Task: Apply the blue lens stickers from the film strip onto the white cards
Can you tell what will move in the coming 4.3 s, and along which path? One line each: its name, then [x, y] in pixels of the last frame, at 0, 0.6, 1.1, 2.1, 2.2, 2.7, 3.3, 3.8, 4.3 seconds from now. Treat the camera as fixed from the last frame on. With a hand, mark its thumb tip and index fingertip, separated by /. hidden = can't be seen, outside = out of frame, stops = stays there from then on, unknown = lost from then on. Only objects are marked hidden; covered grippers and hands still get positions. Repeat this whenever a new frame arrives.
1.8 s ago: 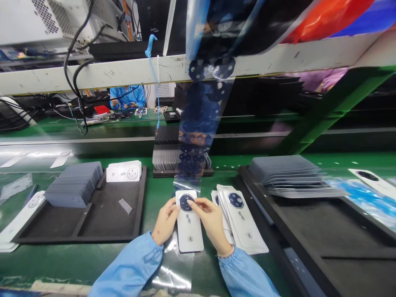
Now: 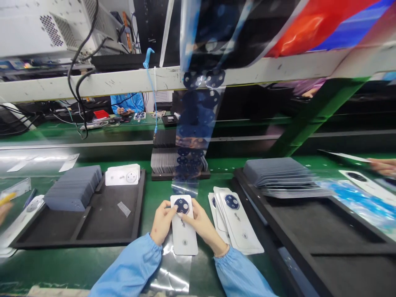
white phone-back card: [184, 226] [205, 230] [233, 222] stops
white phone-back card: [123, 176] [123, 176] [123, 175] [169, 200] [171, 202] [183, 219] stops
round blue lens sticker: [181, 206] [200, 209] [228, 204] stops
round blue lens sticker: hidden hidden hidden [186, 216] [188, 221] [182, 201] stops
left hand: [179, 206]/[175, 209] [166, 202]/[167, 202] [124, 181]/[122, 168] [170, 191]/[168, 194] [172, 193]/[170, 196] [181, 207]/[180, 203] [182, 211]/[180, 203] stops
right hand: [180, 211]/[181, 202] [197, 200]/[195, 201] [227, 198]/[225, 194] [187, 217]/[182, 216] [186, 221]/[185, 222] [184, 195]/[189, 197] [183, 199]/[188, 203] stops

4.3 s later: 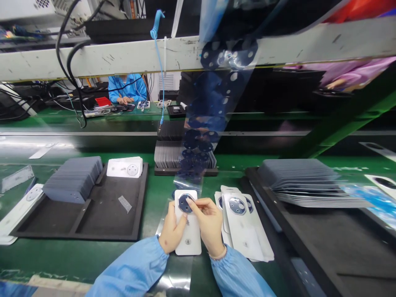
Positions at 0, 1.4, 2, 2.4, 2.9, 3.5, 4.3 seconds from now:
white phone-back card: [187, 223] [187, 225] [187, 228] [183, 224] [198, 223] [241, 221] [241, 221]
white phone-back card: [124, 167] [124, 167] [124, 167] [124, 167] [124, 167] [123, 170] [136, 178]
round blue lens sticker: [186, 203] [185, 205] [187, 208] [182, 203] [194, 203] [236, 202] [236, 202]
left hand: [186, 211]/[184, 203] [186, 211]/[183, 208] [187, 211]/[185, 208] [183, 206]/[181, 206] [186, 208]/[185, 210] [135, 178]/[131, 162] [134, 165]/[135, 167]
right hand: [189, 200]/[193, 204] [183, 202]/[200, 186] [186, 200]/[186, 201] [187, 201]/[182, 198] [199, 196]/[196, 196] [184, 209]/[188, 190] [174, 215]/[174, 214]

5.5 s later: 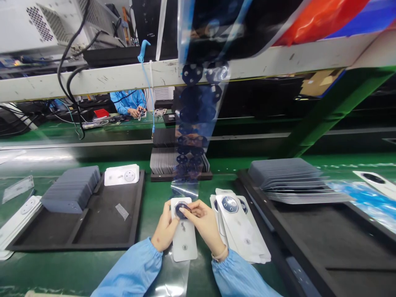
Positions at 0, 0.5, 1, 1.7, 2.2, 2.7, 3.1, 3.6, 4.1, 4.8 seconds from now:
white phone-back card: [184, 229] [183, 229] [184, 229] [185, 229] [182, 228] [188, 230] [188, 233] [189, 231] [185, 227] [238, 221]
round blue lens sticker: [183, 210] [182, 210] [182, 210] [183, 211] [179, 209] [184, 213] [184, 212] [184, 212] [178, 207] [232, 202]
left hand: [181, 213]/[179, 201] [181, 214]/[178, 201] [180, 215]/[178, 201] [181, 215]/[179, 200] [175, 208]/[174, 205] [186, 216]/[180, 208] [187, 216]/[179, 206] [188, 223]/[177, 210] [181, 214]/[172, 205] [132, 183]/[129, 169]
right hand: [181, 209]/[187, 209] [181, 209]/[187, 210] [180, 209]/[186, 209] [180, 208]/[186, 210] [181, 209]/[186, 204] [180, 208]/[181, 207] [185, 204]/[180, 205] [179, 213]/[181, 207] [182, 216]/[185, 198] [205, 213]/[210, 196]

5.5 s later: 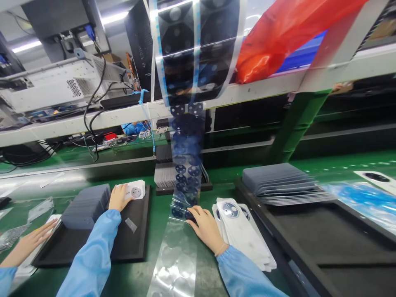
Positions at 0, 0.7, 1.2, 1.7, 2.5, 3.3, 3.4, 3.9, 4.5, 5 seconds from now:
white phone-back card: [130, 191] [145, 198] [127, 194] [134, 188] [191, 234] [190, 238] [190, 238] [190, 239] [189, 235] [194, 242]
round blue lens sticker: [189, 214] [194, 224] [193, 223] [193, 216] [191, 216] [189, 219] [188, 219] [187, 219] [182, 219] [188, 224]
left hand: [132, 195]/[129, 187] [138, 194]/[138, 195] [124, 189]/[125, 188] [132, 185]/[132, 186] [189, 222]/[183, 218] [184, 224]/[183, 212] [184, 224]/[183, 212] [184, 224]/[183, 214] [184, 222]/[179, 221] [193, 227]/[185, 226]
right hand: [190, 219]/[188, 210] [191, 226]/[192, 224] [191, 225]/[193, 224] [190, 225]/[192, 216] [191, 213]/[196, 215] [189, 217]/[194, 220] [189, 217]/[194, 220] [188, 217]/[193, 221] [188, 218]/[198, 203] [186, 217]/[190, 217]

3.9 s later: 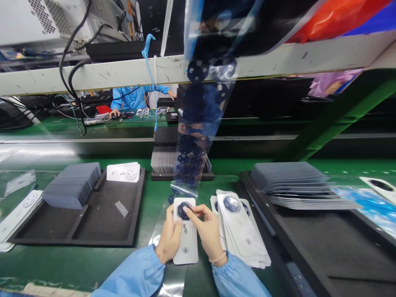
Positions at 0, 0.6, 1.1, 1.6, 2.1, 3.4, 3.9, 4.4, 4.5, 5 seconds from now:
white phone-back card: [185, 231] [184, 227] [189, 234] [187, 231] [201, 226] [241, 227] stops
white phone-back card: [124, 172] [124, 172] [124, 172] [124, 172] [124, 172] [122, 173] [122, 173] [164, 208] [179, 215] [185, 227]
round blue lens sticker: [184, 210] [178, 210] [185, 216] [181, 210] [197, 205] [232, 207] stops
round blue lens sticker: [173, 200] [173, 200] [173, 200] [173, 200] [173, 200] [175, 198] [180, 206] [192, 198] [198, 199] [188, 208]
left hand: [180, 216]/[179, 204] [181, 213]/[174, 210] [189, 219]/[181, 216] [185, 213]/[178, 209] [178, 207]/[180, 207] [125, 178]/[125, 164] [119, 176]/[114, 177] [163, 196]/[156, 187] [178, 202]/[172, 194] [187, 214]/[184, 204]
right hand: [186, 209]/[190, 212] [185, 210]/[199, 194] [184, 208]/[187, 208] [186, 208]/[183, 201] [205, 199]/[201, 198] [176, 203]/[173, 192] [179, 207]/[177, 207] [193, 198]/[197, 200] [200, 198]/[201, 201] [190, 207]/[195, 207]

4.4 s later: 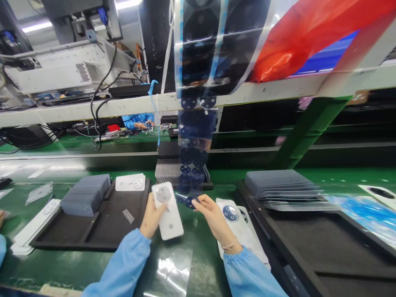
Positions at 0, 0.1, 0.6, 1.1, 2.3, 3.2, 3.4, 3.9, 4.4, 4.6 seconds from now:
white phone-back card: [168, 211] [181, 218] [187, 230] [186, 231] [185, 232] stops
round blue lens sticker: [192, 202] [197, 202] [189, 208] [186, 210] [185, 211] stops
left hand: [167, 201]/[161, 193] [180, 207]/[175, 200] [189, 219]/[186, 209] [188, 223]/[187, 210] stops
right hand: [193, 202]/[197, 205] [198, 201]/[200, 205] [191, 210]/[196, 212] [189, 212]/[194, 215] stops

